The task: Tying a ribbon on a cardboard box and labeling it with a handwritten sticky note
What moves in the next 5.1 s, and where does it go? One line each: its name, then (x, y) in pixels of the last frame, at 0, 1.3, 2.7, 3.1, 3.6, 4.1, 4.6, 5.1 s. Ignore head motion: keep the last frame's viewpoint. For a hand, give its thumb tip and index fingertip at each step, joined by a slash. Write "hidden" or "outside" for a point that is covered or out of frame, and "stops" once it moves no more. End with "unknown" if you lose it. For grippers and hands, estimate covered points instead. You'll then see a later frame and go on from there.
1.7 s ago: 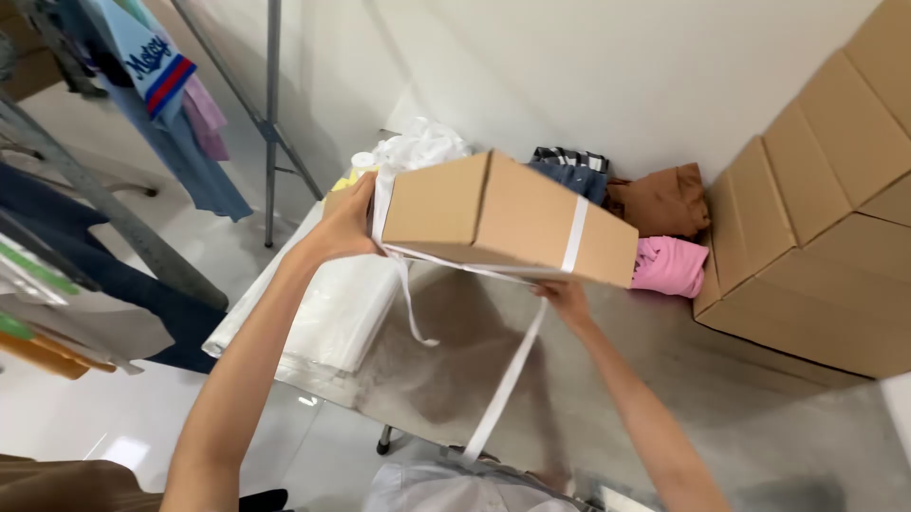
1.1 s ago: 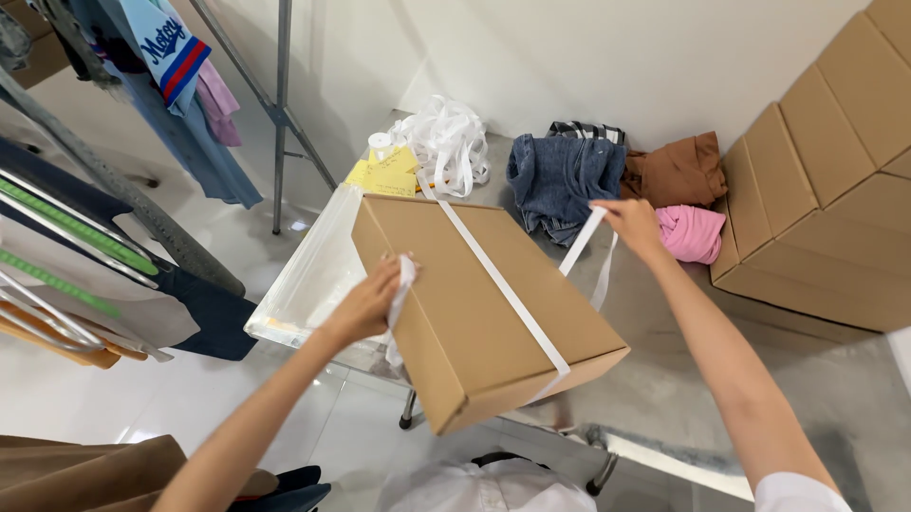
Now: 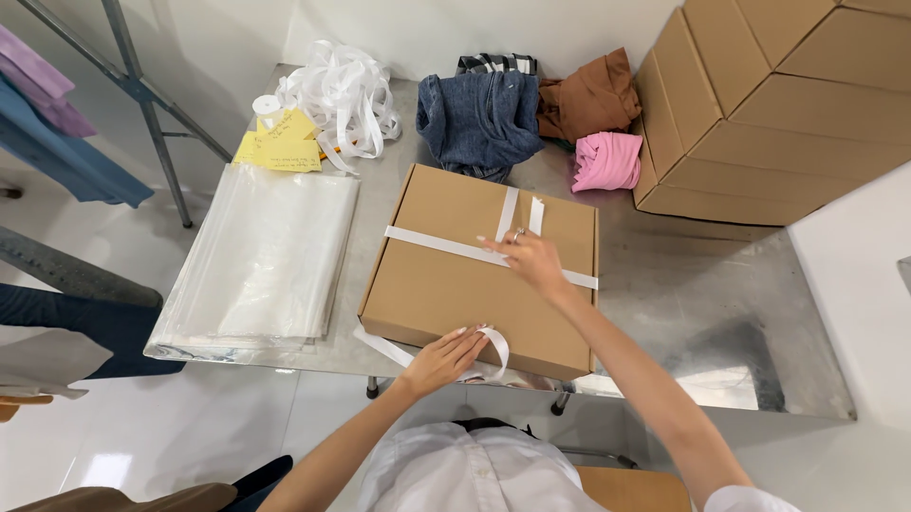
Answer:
length of white ribbon: (495, 256) (486, 248) (490, 243) (488, 234) (487, 234) (480, 232) stops
left hand: (478, 353)/(489, 337) (498, 226)/(502, 227) (498, 225)/(499, 228) (498, 216)/(502, 220) (497, 218)/(496, 219) (492, 215)/(491, 218) (493, 213)/(493, 216) (479, 232)/(482, 225)
right hand: (503, 256)/(482, 242) (509, 237)/(505, 237) (504, 180)/(499, 182) (514, 204)/(514, 176) (495, 233)/(500, 228) (490, 231)/(483, 229) (492, 222)/(484, 227) (501, 234)/(505, 233)

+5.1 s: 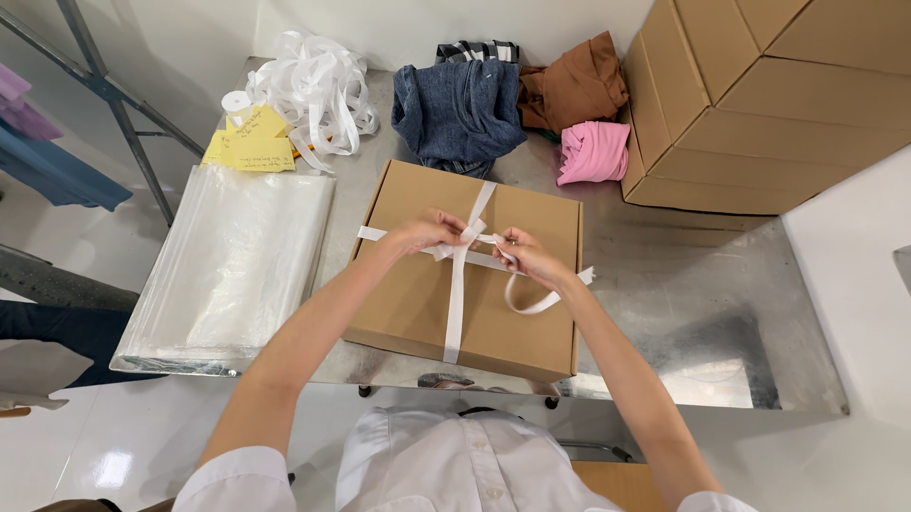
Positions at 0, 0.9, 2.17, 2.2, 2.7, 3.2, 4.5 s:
left hand: (470, 243)/(474, 234) (426, 258)/(417, 257) (451, 265)/(448, 272) (449, 269)/(446, 275) (457, 238)/(460, 251) (368, 293)/(357, 294) (451, 276)/(449, 277)
right hand: (494, 244)/(499, 242) (508, 260)/(507, 261) (518, 276)/(508, 269) (519, 275)/(509, 269) (517, 271)/(478, 263) stops

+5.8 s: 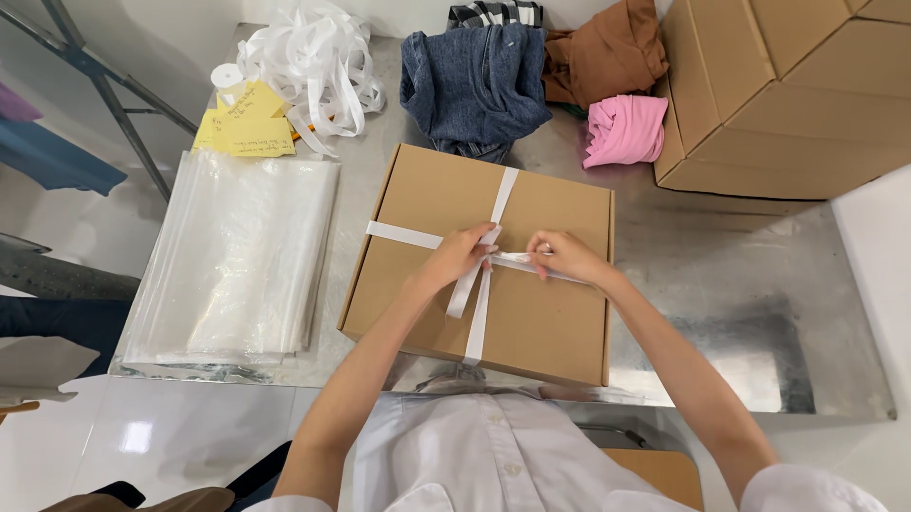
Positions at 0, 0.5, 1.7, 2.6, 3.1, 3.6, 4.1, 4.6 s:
left hand: (489, 251)/(500, 231) (488, 253)/(494, 228) (483, 262)/(490, 238) (480, 258)/(480, 237) (481, 261)/(485, 256) (481, 256)/(482, 254) (482, 252)/(482, 247) (477, 242)/(478, 243)
right hand: (532, 258)/(527, 255) (525, 264)/(529, 270) (487, 249)/(488, 228) (475, 236)/(472, 229) (494, 248)/(487, 256) (506, 248)/(495, 256) (509, 250)/(497, 252) (504, 257)/(490, 261)

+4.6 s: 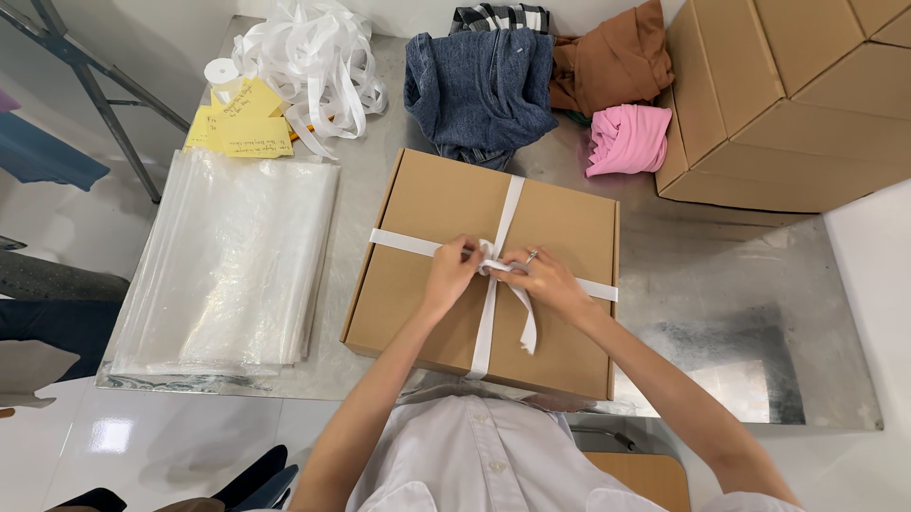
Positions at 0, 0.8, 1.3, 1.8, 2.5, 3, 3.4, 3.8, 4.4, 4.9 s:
left hand: (482, 251)/(482, 251) (437, 266)/(436, 258) (442, 265)/(437, 265) (457, 285)/(453, 284) (441, 258)/(421, 262) (466, 251)/(460, 245) (450, 256)/(450, 254) (437, 255)/(435, 254) (471, 276)/(467, 274) (449, 297)/(448, 301)
right hand: (511, 268)/(497, 272) (536, 274)/(523, 277) (536, 265)/(521, 239) (496, 282)/(496, 271) (528, 256)/(524, 242) (521, 272)/(521, 264) (535, 267)/(538, 264) (546, 267)/(548, 264) (498, 274)/(496, 266) (499, 273)/(498, 272)

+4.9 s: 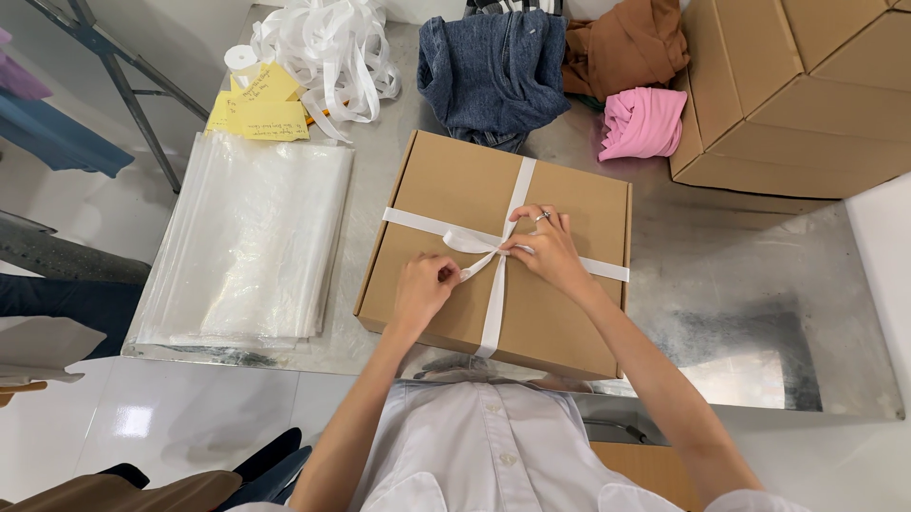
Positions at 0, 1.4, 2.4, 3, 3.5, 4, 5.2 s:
brown cardboard box: (498, 253) (498, 253) (497, 249) (503, 244) (567, 250) stops
length of white ribbon: (501, 247) (505, 244) (500, 243) (514, 244) (534, 241) stops
single handwritten yellow note: (269, 121) (269, 121) (269, 121) (269, 121) (269, 121) (253, 106) (247, 108)
bunch of yellow sticky notes: (266, 88) (266, 88) (266, 88) (266, 88) (266, 88) (245, 74) (243, 71)
left hand: (459, 275)/(457, 279) (445, 213)/(433, 206) (386, 272)/(366, 274) (378, 274)/(369, 263) (302, 188)/(305, 188) (265, 147)/(270, 137) (218, 103)/(211, 94)
right hand: (509, 253)/(508, 251) (552, 242)/(552, 226) (608, 288)/(623, 278) (613, 261)/(626, 238) (422, 180)/(417, 169) (344, 158)/(345, 155) (270, 97)/(281, 94)

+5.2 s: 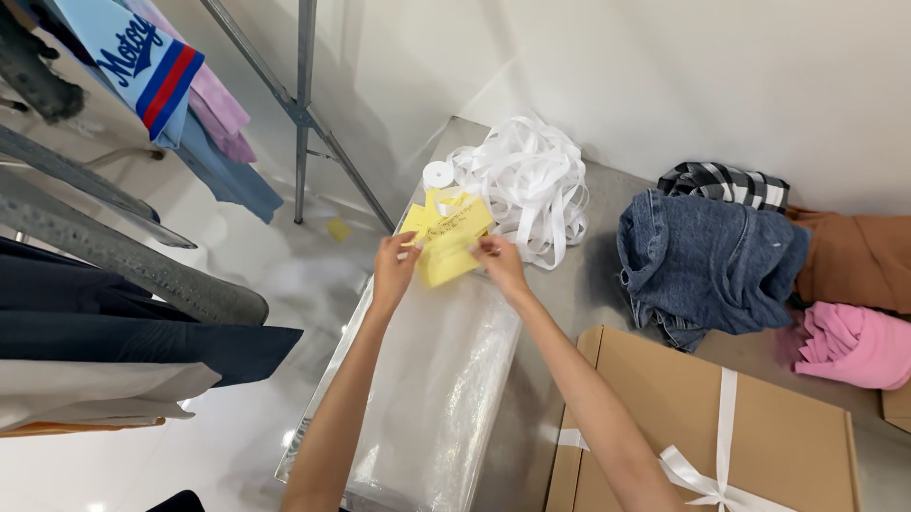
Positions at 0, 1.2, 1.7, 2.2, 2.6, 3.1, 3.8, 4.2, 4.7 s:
single handwritten yellow note: (450, 262) (517, 237) (507, 269) (500, 278) (523, 279) (492, 239) (504, 196) (553, 172) (496, 214)
bunch of yellow sticky notes: (457, 226) (465, 222) (465, 220) (467, 218) (456, 200) (479, 176) (446, 164) (443, 179) (457, 189)
tangled pile of white ribbon: (522, 182) (522, 182) (522, 182) (522, 182) (522, 182) (522, 182) (544, 178) (564, 188) (555, 171)
left hand: (420, 246)/(415, 234) (452, 238)/(443, 238) (454, 233)/(433, 221) (459, 237)/(448, 223) (442, 218)/(434, 208) (459, 184)/(449, 171) (438, 178)/(434, 172) (427, 190)/(425, 184) (450, 219)/(454, 205)
right hand: (469, 249)/(476, 241) (543, 232)/(544, 236) (523, 246)/(527, 238) (516, 251)/(516, 251) (531, 243)/(529, 248) (494, 206)/(489, 213) (502, 174)/(494, 180) (568, 167)/(567, 179) (498, 185)/(490, 192)

